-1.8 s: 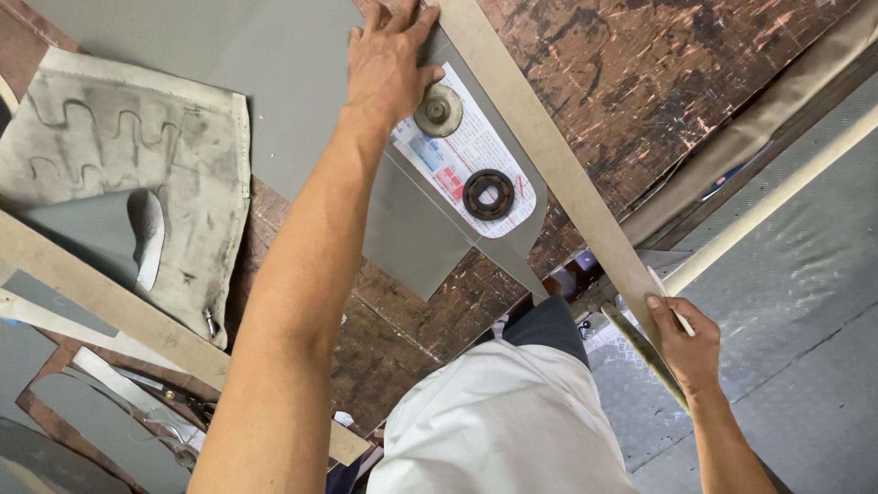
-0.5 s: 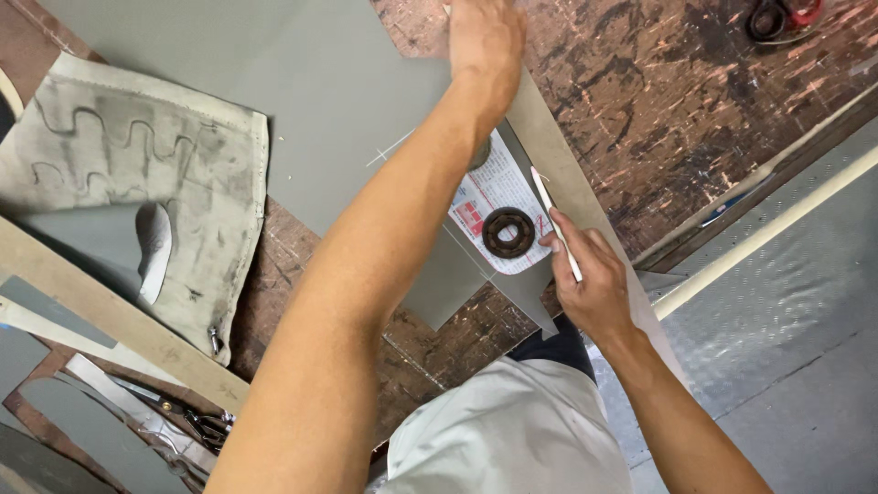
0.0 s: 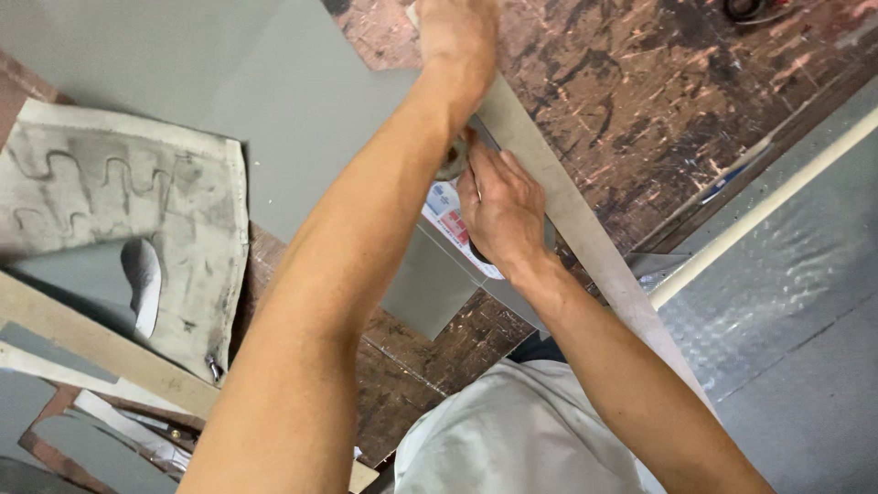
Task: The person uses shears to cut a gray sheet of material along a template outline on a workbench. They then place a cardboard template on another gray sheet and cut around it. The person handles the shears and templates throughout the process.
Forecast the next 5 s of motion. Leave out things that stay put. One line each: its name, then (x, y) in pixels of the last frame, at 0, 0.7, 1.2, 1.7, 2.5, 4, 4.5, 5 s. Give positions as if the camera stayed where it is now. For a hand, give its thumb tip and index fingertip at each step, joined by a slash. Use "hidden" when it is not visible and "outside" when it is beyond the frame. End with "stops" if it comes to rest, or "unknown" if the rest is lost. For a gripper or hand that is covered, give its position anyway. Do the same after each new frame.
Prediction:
long tan cardboard ruler strip: (565, 199) (554, 189) (658, 150) outside outside hidden hidden hidden
white marking pencil: (476, 181) (663, 291) (756, 262) outside outside hidden hidden hidden
red and black handled shears: (752, 8) (752, 8) (752, 8) (752, 8) (752, 8) (530, 362) (521, 365) (522, 366)
left hand: (476, 24)/(482, 13) (463, 58)/(465, 18) (434, 317)/(421, 297) (448, 313)/(427, 300) (447, 306)/(426, 301) (455, 301)/(438, 290) (455, 301)/(440, 289) (448, 306)/(435, 297)
right hand: (474, 175)/(473, 133) (622, 318)/(649, 284) (692, 291)/(738, 252) outside (692, 34)/outside (584, 380)/(575, 360) (567, 379)/(562, 359) (572, 382)/(566, 359)

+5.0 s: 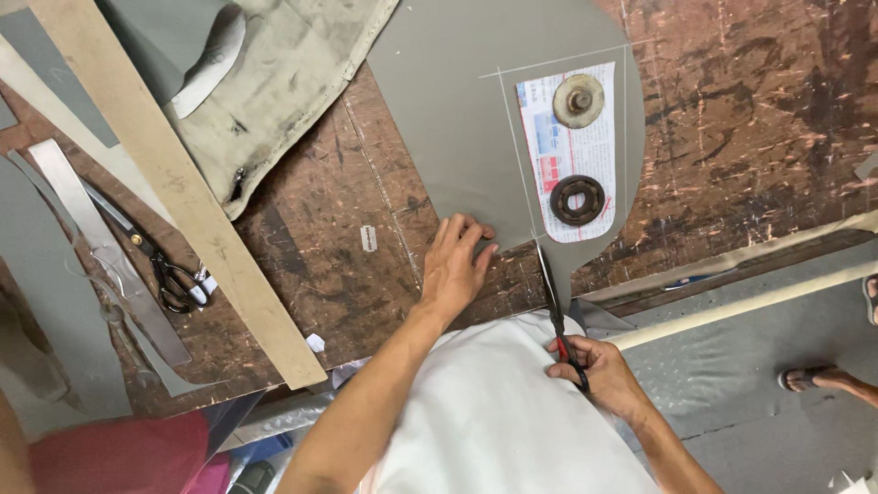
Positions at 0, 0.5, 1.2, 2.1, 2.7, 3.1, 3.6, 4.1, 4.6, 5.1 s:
red and black handled shears: (558, 322) (557, 318) (556, 316) (555, 303) (549, 280) (548, 269) (545, 249) (540, 222) (535, 201) (528, 177)
right hand: (548, 370)/(548, 351) (545, 369)/(545, 349) (541, 363)/(547, 348) (535, 345)/(543, 328) (531, 324)/(540, 311) (528, 312)/(539, 300) (525, 292)/(537, 281) (518, 268)/(529, 258) (512, 245)/(524, 237) (507, 223)/(520, 217)

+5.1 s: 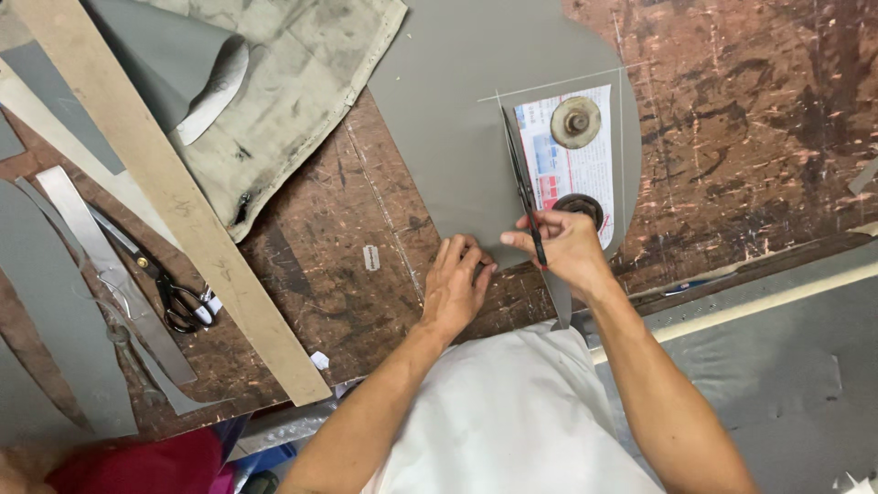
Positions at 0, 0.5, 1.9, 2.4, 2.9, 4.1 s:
red and black handled shears: (525, 198) (523, 185) (705, 68) (696, 66) (699, 63) (672, 67)
left hand: (492, 270)/(485, 262) (492, 269)/(485, 262) (600, 150)/(554, 107) (602, 152)/(556, 107) (605, 149)/(558, 106) (606, 148)/(558, 115)
right hand: (506, 240)/(519, 233) (504, 230)/(516, 223) (765, 96)/(734, 73) (765, 91)/(726, 66) (763, 91)/(731, 66) (730, 96)/(703, 74)

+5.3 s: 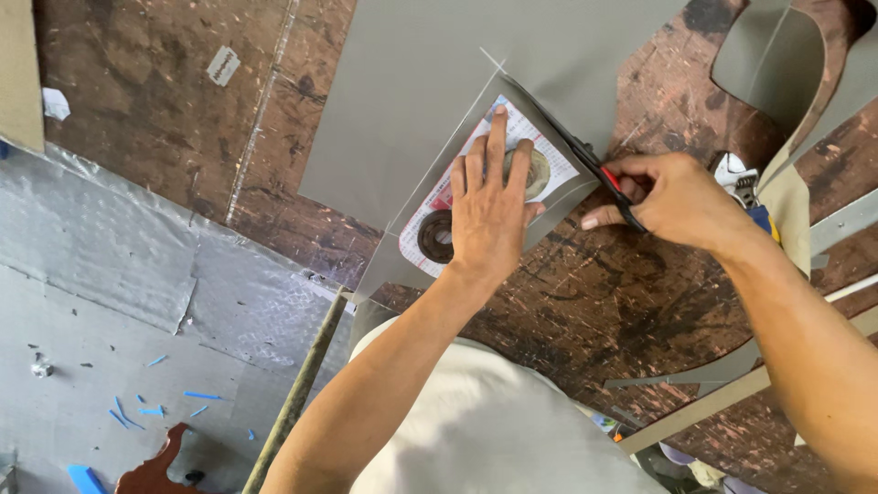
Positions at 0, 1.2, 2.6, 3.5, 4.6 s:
red and black handled shears: (583, 154) (680, 225) (692, 269) (659, 304) (560, 392)
gray vinyl cut piece: (483, 202) (483, 202) (460, 210) (488, 270) (487, 273)
printed paper template: (481, 193) (481, 193) (453, 205) (477, 271) (476, 282)
round brass-colored metal weight: (525, 172) (525, 172) (442, 166) (437, 262) hidden
dark metal ring weight: (440, 236) (440, 236) (475, 253) (534, 294) (533, 303)
left hand: (538, 210)/(527, 142) (440, 220)/(424, 189) (490, 307)/(480, 316) (529, 319)/(552, 300) (514, 313)/(555, 308)
right hand: (591, 226)/(604, 183) (639, 275)/(682, 267) (657, 308)/(698, 290) (623, 347)/(673, 310) (505, 380)/(518, 376)

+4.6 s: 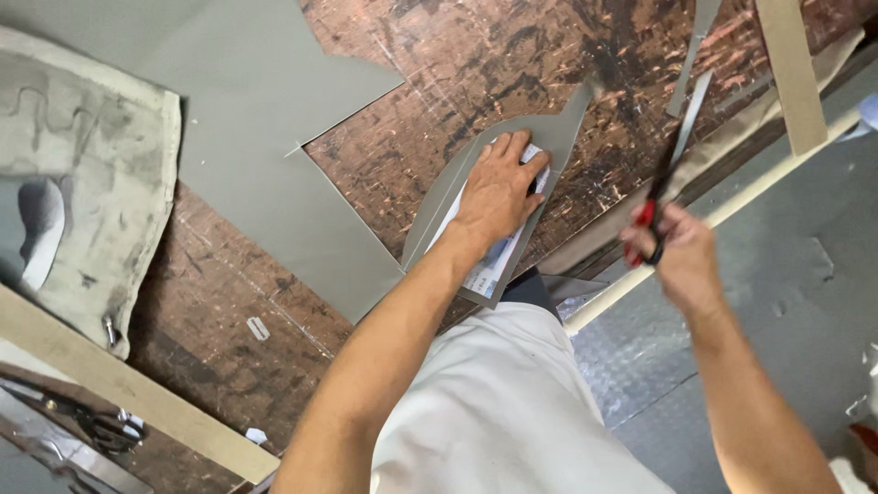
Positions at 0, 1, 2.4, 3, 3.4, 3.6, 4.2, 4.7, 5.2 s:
red and black handled shears: (663, 178) (530, 263) (540, 259) (557, 254) (567, 247) (573, 240) (591, 224) (603, 205) (607, 190)
dark metal ring weight: (525, 181) (518, 177) (517, 181) (513, 183) (513, 185) (511, 185) (508, 184) stops
left hand: (538, 201)/(547, 159) (521, 223)/(548, 166) (515, 219)/(544, 167) (519, 219)/(541, 171) (526, 214)/(541, 168) (523, 211)/(532, 160) (513, 218)/(530, 161) (515, 219)/(518, 156) (534, 197)/(515, 152)
right hand: (619, 234)/(626, 218) (494, 292)/(506, 291) (507, 290)/(518, 286) (532, 297)/(541, 286) (549, 296)/(559, 281) (561, 290)/(569, 275) (591, 278)/(596, 258) (611, 257)/(616, 238) (625, 239)/(627, 218)

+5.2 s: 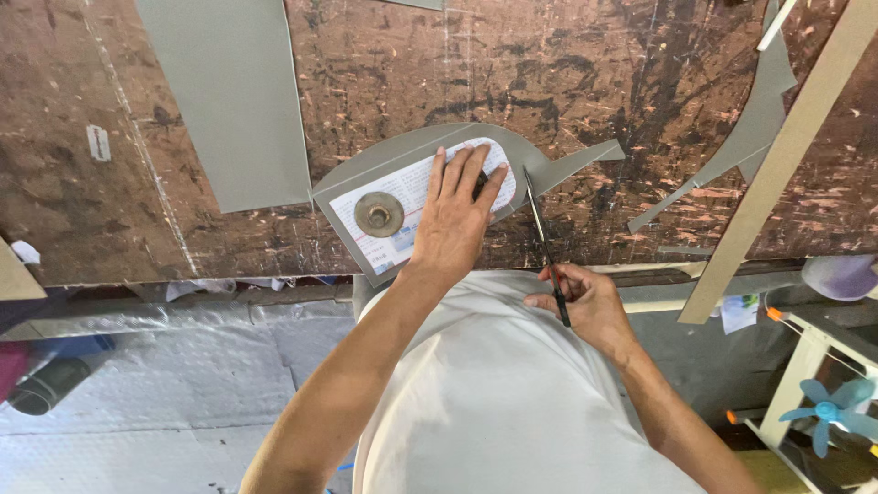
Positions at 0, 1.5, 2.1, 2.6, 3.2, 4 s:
red and black handled shears: (546, 252) (571, 214) (584, 191) (602, 170) (612, 145) (614, 106)
left hand: (488, 217)/(502, 166) (488, 215)/(490, 145) (491, 202)/(484, 138) (491, 205)/(484, 138) (490, 212)/(483, 141) (492, 211)/(469, 145)
right hand: (529, 302)/(543, 285) (563, 265)/(570, 242) (585, 246)/(592, 220) (617, 226)/(618, 202) (643, 195)/(641, 168) (657, 150)/(647, 118)

